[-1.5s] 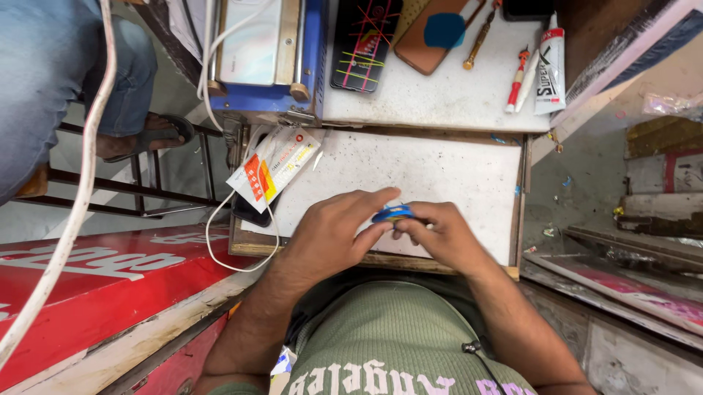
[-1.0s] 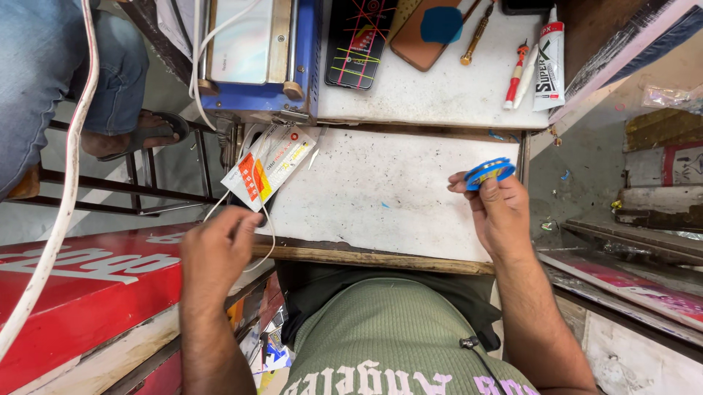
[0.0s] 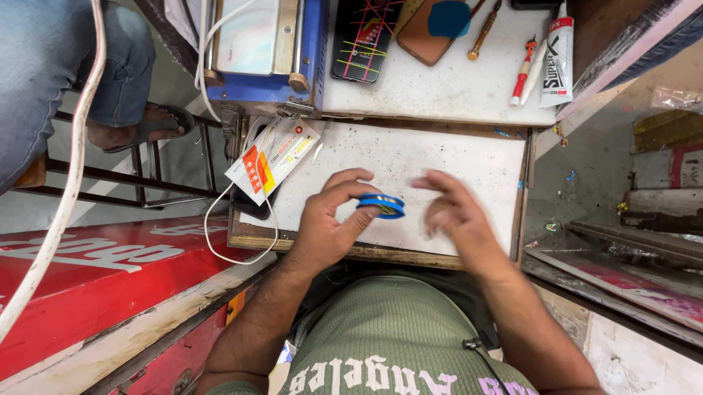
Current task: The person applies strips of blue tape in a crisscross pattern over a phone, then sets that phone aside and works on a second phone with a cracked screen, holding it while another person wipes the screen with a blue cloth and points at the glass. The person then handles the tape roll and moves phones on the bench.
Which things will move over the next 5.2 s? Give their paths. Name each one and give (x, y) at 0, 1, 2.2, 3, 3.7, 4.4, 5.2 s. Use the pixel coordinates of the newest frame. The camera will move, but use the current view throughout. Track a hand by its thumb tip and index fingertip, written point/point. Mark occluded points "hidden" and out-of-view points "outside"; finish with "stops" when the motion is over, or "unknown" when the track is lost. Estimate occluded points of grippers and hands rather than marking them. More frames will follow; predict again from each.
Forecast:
blue wire spool: (381, 205) (335, 198) (337, 217) (220, 186) (351, 217) (360, 230) (390, 230)
black phone wrapped in colored bands: (364, 32) (364, 32) (364, 32) (364, 32) (366, 29) (359, 13) (359, 13)
left hand: (376, 209)/(376, 195) (331, 200)/(328, 184) (337, 219)/(336, 205) (222, 185)/(213, 174) (354, 214)/(356, 200) (360, 222)/(364, 208) (389, 232)/(395, 215)
right hand: (435, 210)/(432, 186) (601, 200)/(572, 202) (516, 200)/(513, 209) (554, 191)/(547, 192) (368, 115)/(376, 66) (358, 206)/(342, 186) (398, 238)/(389, 221)

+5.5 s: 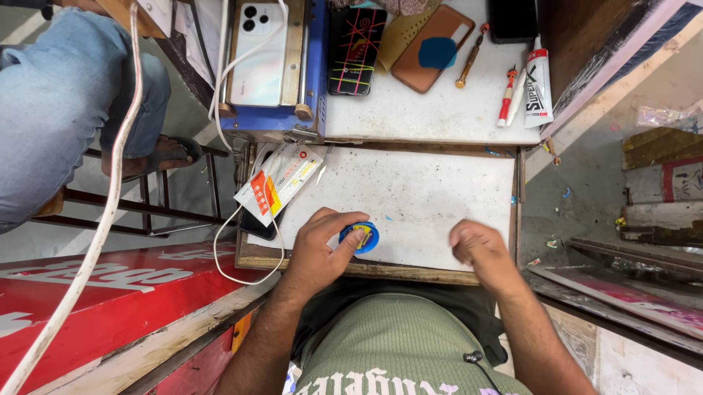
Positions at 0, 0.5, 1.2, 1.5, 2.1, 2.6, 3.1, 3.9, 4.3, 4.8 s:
blue wire spool: (359, 236) (338, 230) (271, 184) (273, 184) (342, 225) (354, 226) (286, 195) (291, 45) (297, 51) (296, 40)
white and orange printed packet: (278, 181) (278, 181) (277, 170) (279, 173) (365, 215) (374, 226) (479, 71) (520, 13) (519, 3) (499, 21)
left hand: (363, 236)/(366, 218) (339, 227)/(342, 218) (294, 189)/(284, 183) (305, 193)/(287, 180) (355, 237)/(360, 228) (365, 237)/(367, 228) (308, 194)/(294, 168) (282, 57)/(290, 31) (283, 60)/(298, 34) (283, 52)/(297, 14)
right hand: (462, 231)/(452, 247) (546, 196)/(531, 218) (478, 212)/(468, 222) (421, 222)/(413, 227) (418, 234)/(403, 223) (417, 235)/(407, 224) (522, 96)/(513, 99) (507, 48)/(510, 41) (512, 31)/(509, 27) (522, 78)/(554, 50)

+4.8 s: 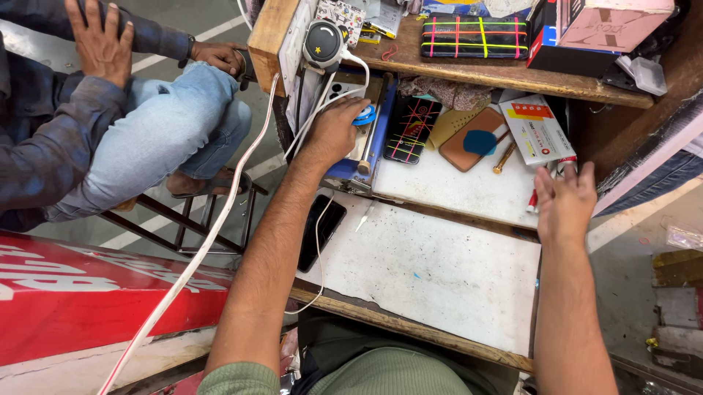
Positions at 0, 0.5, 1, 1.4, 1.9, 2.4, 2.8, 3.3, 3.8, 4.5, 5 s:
blue wire spool: (364, 115) (363, 114) (351, 109) (355, 110) (357, 108) (357, 108) (356, 109) (355, 110) (353, 109) (353, 114) (351, 116)
left hand: (351, 123)/(369, 97) (349, 121)/(367, 98) (337, 116)/(355, 90) (345, 118)/(359, 94) (347, 116)/(361, 90) (350, 112)/(365, 85) (348, 113)/(362, 86) (345, 117)/(359, 90) (344, 117)/(357, 90) (342, 123)/(354, 96) (340, 125)/(353, 99)
right hand: (553, 178)/(583, 160) (481, 291)/(473, 280) (475, 293)/(467, 284) (474, 293)/(467, 284) (474, 290)/(465, 281) (471, 287)/(464, 279) (471, 288)/(464, 279) (474, 291)/(466, 282) (477, 291)/(470, 282) (477, 296)/(468, 287) (474, 299)/(466, 290)

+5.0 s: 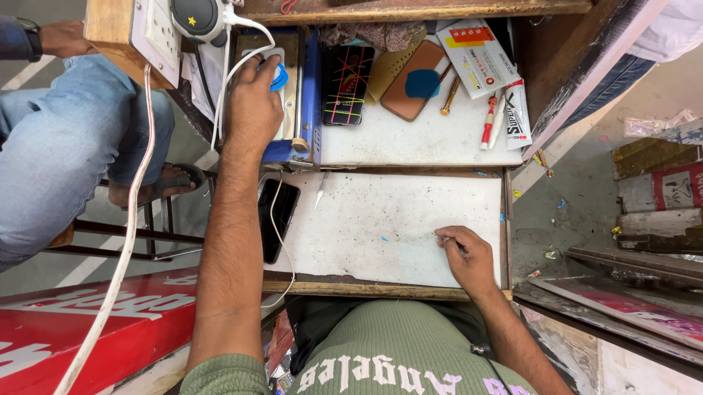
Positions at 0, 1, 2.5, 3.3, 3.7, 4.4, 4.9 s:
blue wire spool: (278, 77) (278, 77) (267, 71) (271, 70) (400, 180) (374, 221) (373, 245)
left hand: (269, 91)/(274, 56) (269, 91)/(274, 57) (259, 83)/(263, 50) (263, 82)/(268, 48) (374, 181)/(400, 151) (369, 224)/(373, 211) (379, 249)/(379, 219)
right hand: (448, 240)/(438, 234) (447, 239)/(438, 233) (447, 239)/(438, 233) (447, 240)/(438, 234) (425, 232)/(427, 189) (549, 244)/(522, 250) (497, 238)/(490, 233)

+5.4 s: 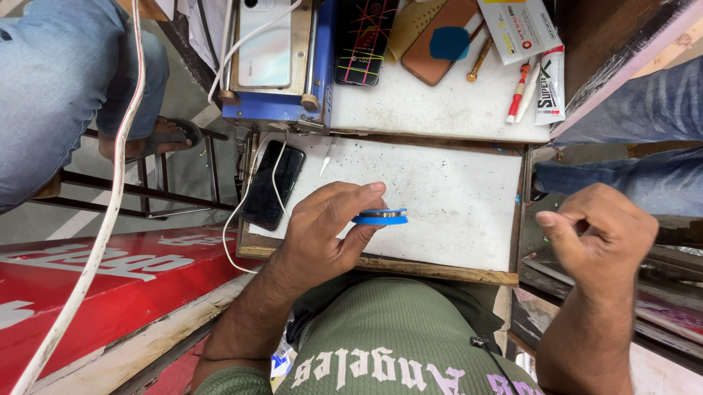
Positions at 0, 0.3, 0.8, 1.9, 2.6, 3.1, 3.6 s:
blue wire spool: (380, 216) (379, 216) (366, 210) (331, 197) (296, 201) (284, 190) (289, 174)
left hand: (386, 220)/(381, 184) (388, 222)/(377, 179) (379, 216)/(369, 174) (335, 200)/(339, 182) (311, 195)/(310, 180) (294, 183)/(297, 174) (294, 171)/(293, 157)
right hand: (540, 208)/(562, 224) (559, 203)/(585, 224) (609, 208)/(625, 221) unknown

